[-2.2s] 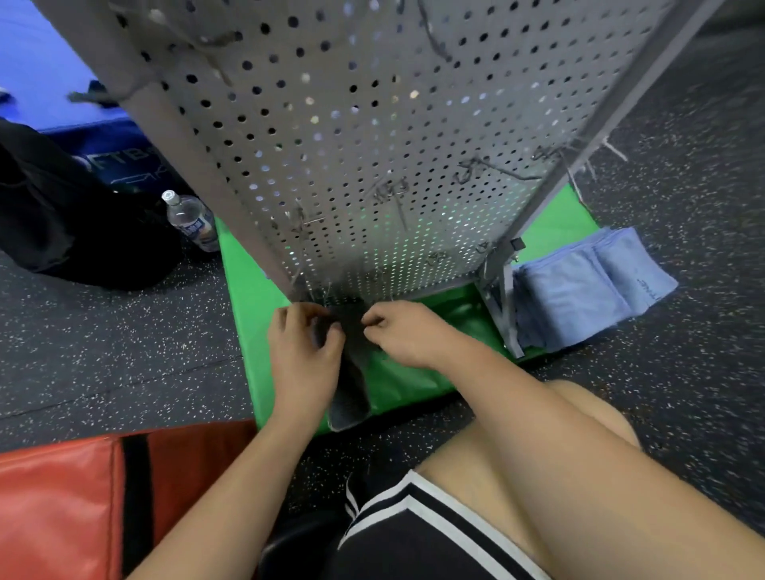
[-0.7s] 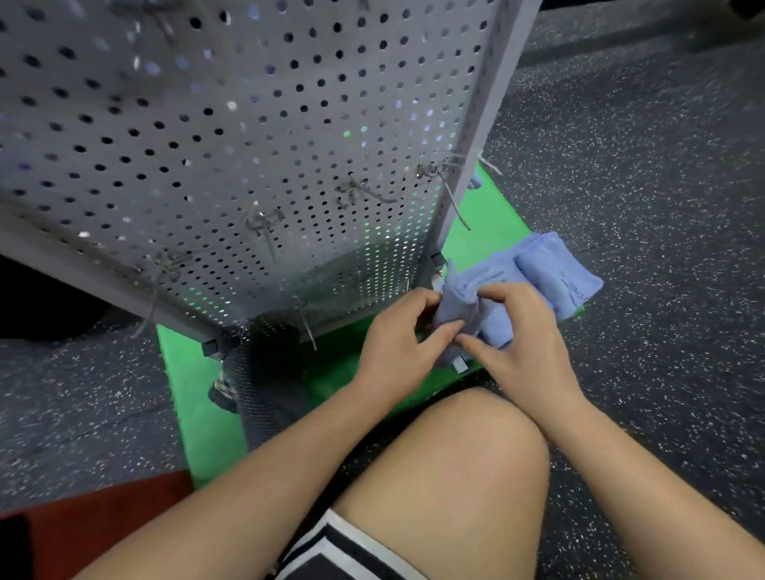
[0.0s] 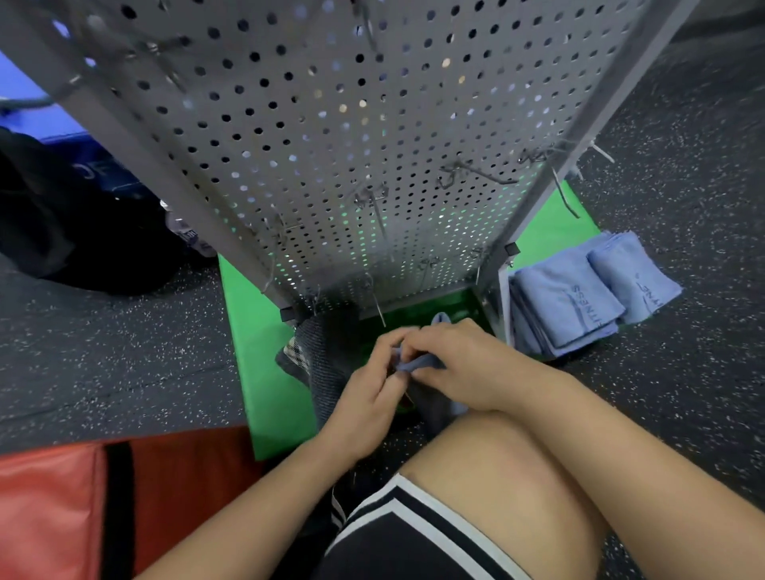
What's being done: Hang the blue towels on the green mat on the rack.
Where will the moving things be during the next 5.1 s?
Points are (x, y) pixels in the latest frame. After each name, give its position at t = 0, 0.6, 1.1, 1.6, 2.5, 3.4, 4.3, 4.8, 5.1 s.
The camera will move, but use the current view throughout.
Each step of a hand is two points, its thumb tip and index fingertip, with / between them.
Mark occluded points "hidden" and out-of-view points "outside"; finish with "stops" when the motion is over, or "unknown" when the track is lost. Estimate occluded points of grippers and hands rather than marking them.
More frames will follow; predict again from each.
blue towel: (430, 383) (385, 334) (392, 351) (377, 319) stops
blue towel: (568, 297) (568, 297) (568, 297) (568, 297) (589, 297) (436, 370) (420, 319) (463, 317) (444, 296)
left hand: (403, 375)/(416, 340) (359, 315)/(359, 315) (387, 304)/(382, 301) (534, 329)/(540, 320) (558, 315)/(557, 303) (424, 354)/(424, 348) (418, 275)/(411, 278) (455, 284)/(455, 279) (557, 307)/(559, 304)
right hand: (412, 368)/(409, 362) (402, 312)/(399, 307) (406, 300)/(400, 300) (582, 342)/(576, 343) (572, 326)/(589, 304) (436, 340)/(437, 324) (433, 288)/(434, 261) (475, 283)/(474, 280) (593, 319)/(587, 323)

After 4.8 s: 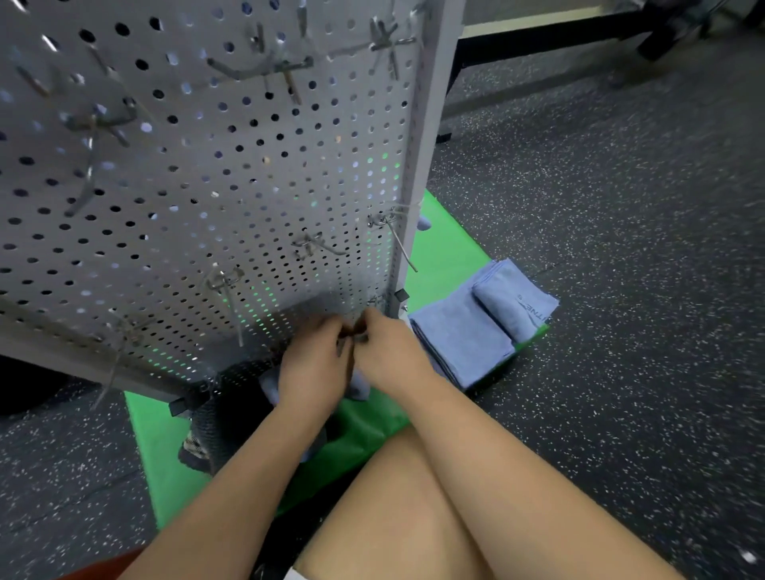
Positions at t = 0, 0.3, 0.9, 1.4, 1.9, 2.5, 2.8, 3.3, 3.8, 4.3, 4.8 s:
blue towel: (356, 373) (312, 357) stops
blue towel: (515, 299) (515, 299) (523, 292) (548, 294) (522, 294) (417, 374) (375, 368) (373, 346) (387, 358) (382, 337) (382, 337)
blue towel: (463, 336) (463, 336) (463, 336) (463, 336) (463, 336) (463, 336) (463, 336) (463, 336) (463, 336) (463, 336) (484, 343)
left hand: (347, 340)/(347, 335) (443, 344)/(445, 340) (509, 327)/(521, 317) (524, 304)/(530, 296) (510, 310)/(513, 294) (401, 370)/(400, 367) (357, 345)/(359, 337) (355, 313)/(352, 305) (384, 318)/(383, 309) (450, 379)/(464, 360) (465, 342)/(465, 337)
right hand: (363, 337)/(363, 334) (478, 348)/(474, 352) (540, 347)/(537, 350) (537, 324)/(552, 301) (530, 309)/(531, 301) (427, 364)/(426, 355) (386, 338)/(384, 330) (392, 325)/(393, 302) (414, 343)/(395, 322) (494, 363)/(481, 355) (496, 363)/(499, 351)

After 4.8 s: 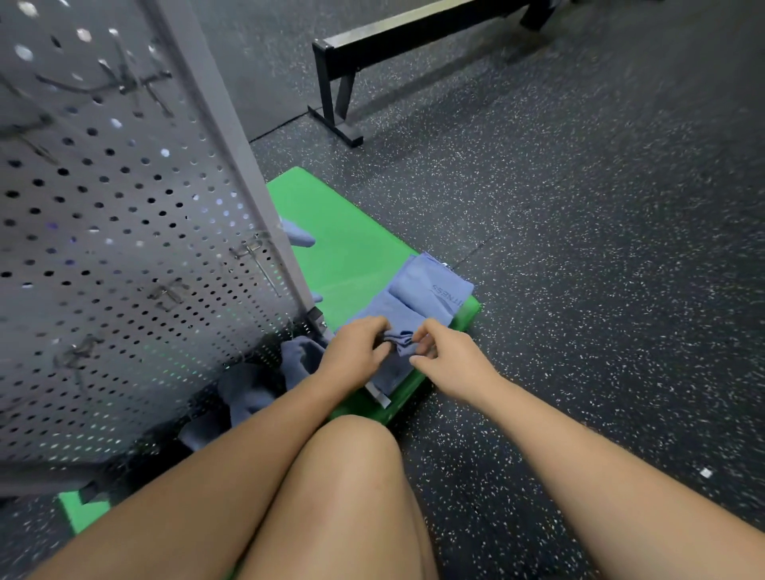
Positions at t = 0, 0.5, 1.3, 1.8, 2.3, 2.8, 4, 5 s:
blue towel: (398, 343) (411, 330) hidden hidden outside outside hidden hidden
blue towel: (430, 288) (430, 288) (430, 288) (430, 288) (430, 288) (430, 288) (436, 290) (445, 299)
left hand: (388, 344)/(387, 340) (404, 288)/(398, 289) (234, 430)/(231, 374) outside outside outside (433, 327)/(440, 311) (439, 311)/(453, 285)
right hand: (418, 359)/(418, 346) (426, 337)/(450, 299) (247, 553)/(248, 506) outside outside outside (477, 331)/(473, 334) (449, 322)/(455, 307)

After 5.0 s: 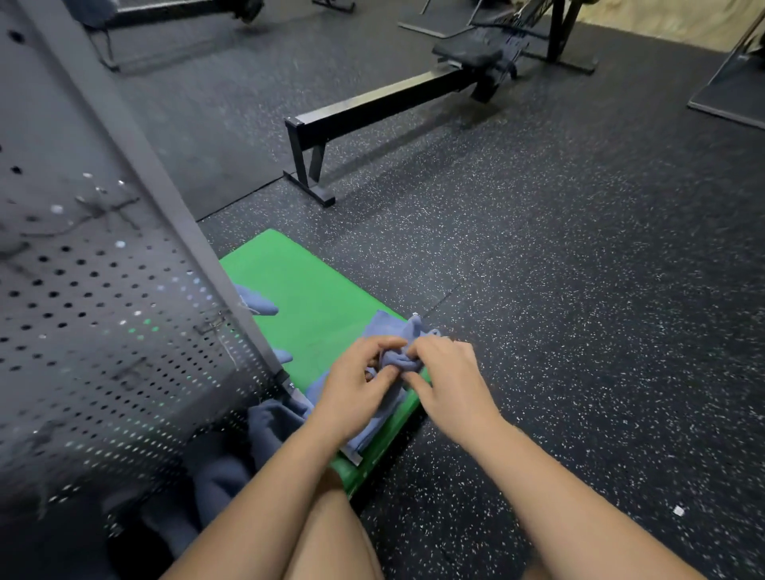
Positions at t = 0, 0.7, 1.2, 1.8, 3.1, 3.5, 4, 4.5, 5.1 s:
blue towel: (403, 356) (164, 572) (38, 561) (96, 544) (100, 515) stops
blue towel: (371, 425) (371, 425) (371, 425) (371, 425) (364, 396) (371, 403) (383, 432) (350, 479) (181, 445)
left hand: (394, 370)/(405, 346) (142, 569)/outside outside (18, 494)/(6, 502) (373, 427)/(365, 409) (366, 399)/(361, 391) (366, 401)/(361, 390) (297, 443)/(327, 419) (101, 411)/(98, 419)
right hand: (405, 379)/(409, 365) (183, 544)/(169, 517) (43, 477)/(61, 475) (84, 478)/(88, 471) (433, 405)/(427, 402) (433, 396)/(425, 394) (381, 445)/(394, 405) (334, 465)/(328, 449) (140, 394)/(146, 387)

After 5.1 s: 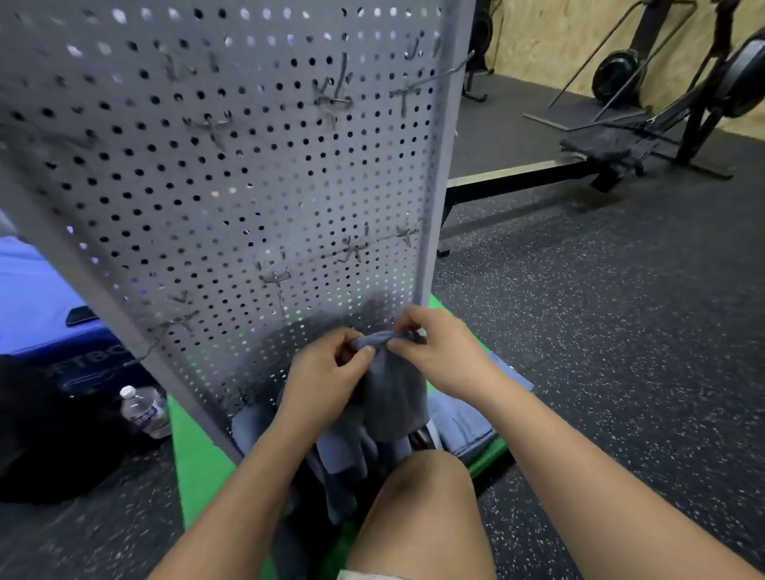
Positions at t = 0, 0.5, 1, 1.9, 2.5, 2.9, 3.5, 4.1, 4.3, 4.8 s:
blue towel: (512, 374) (512, 374) (512, 374) (512, 374) (512, 381) (527, 421) (530, 471) (434, 382) (426, 367) (438, 391)
left hand: (367, 348)/(367, 352) (355, 347)/(352, 352) (428, 359)/(426, 357) (478, 413)/(489, 401) (499, 382)/(499, 382) (515, 395)/(512, 396) (512, 432)/(523, 420) (421, 349)/(418, 342) (406, 323)/(401, 321) (411, 344)/(409, 351)
right hand: (391, 344)/(399, 341) (382, 335)/(385, 332) (433, 361)/(423, 363) (552, 422)/(546, 420) (553, 411)/(547, 405) (531, 421)/(540, 404) (532, 424)/(525, 419) (438, 336)/(431, 332) (432, 325)/(423, 322) (429, 344)/(429, 348)

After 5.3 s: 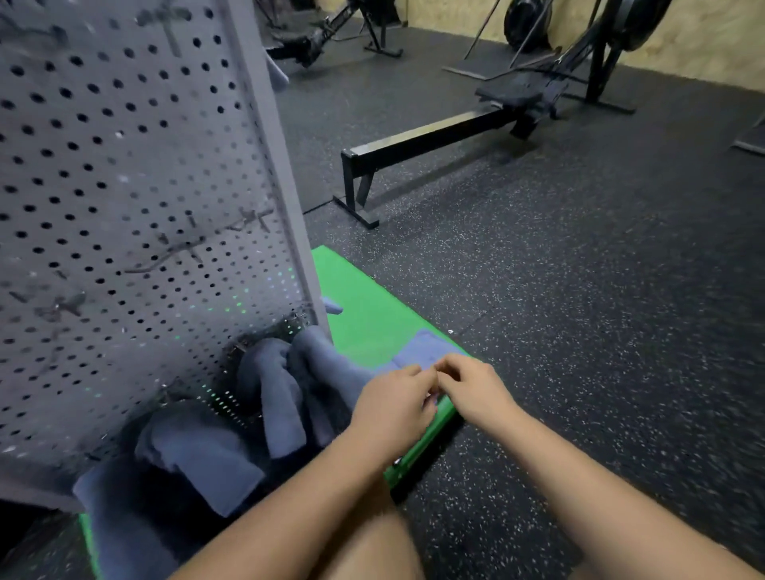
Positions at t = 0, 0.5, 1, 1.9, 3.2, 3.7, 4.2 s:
blue towel: (402, 403) (402, 395) (403, 398) (454, 433) outside outside outside
left hand: (430, 393)/(428, 391) (415, 405)/(411, 394) (413, 400)/(407, 398) (436, 429)/(424, 424) outside/(27, 545) outside outside
right hand: (436, 382)/(433, 386) (460, 400)/(459, 401) (472, 396)/(466, 394) (478, 462)/(473, 431) (85, 565)/(120, 495) outside outside

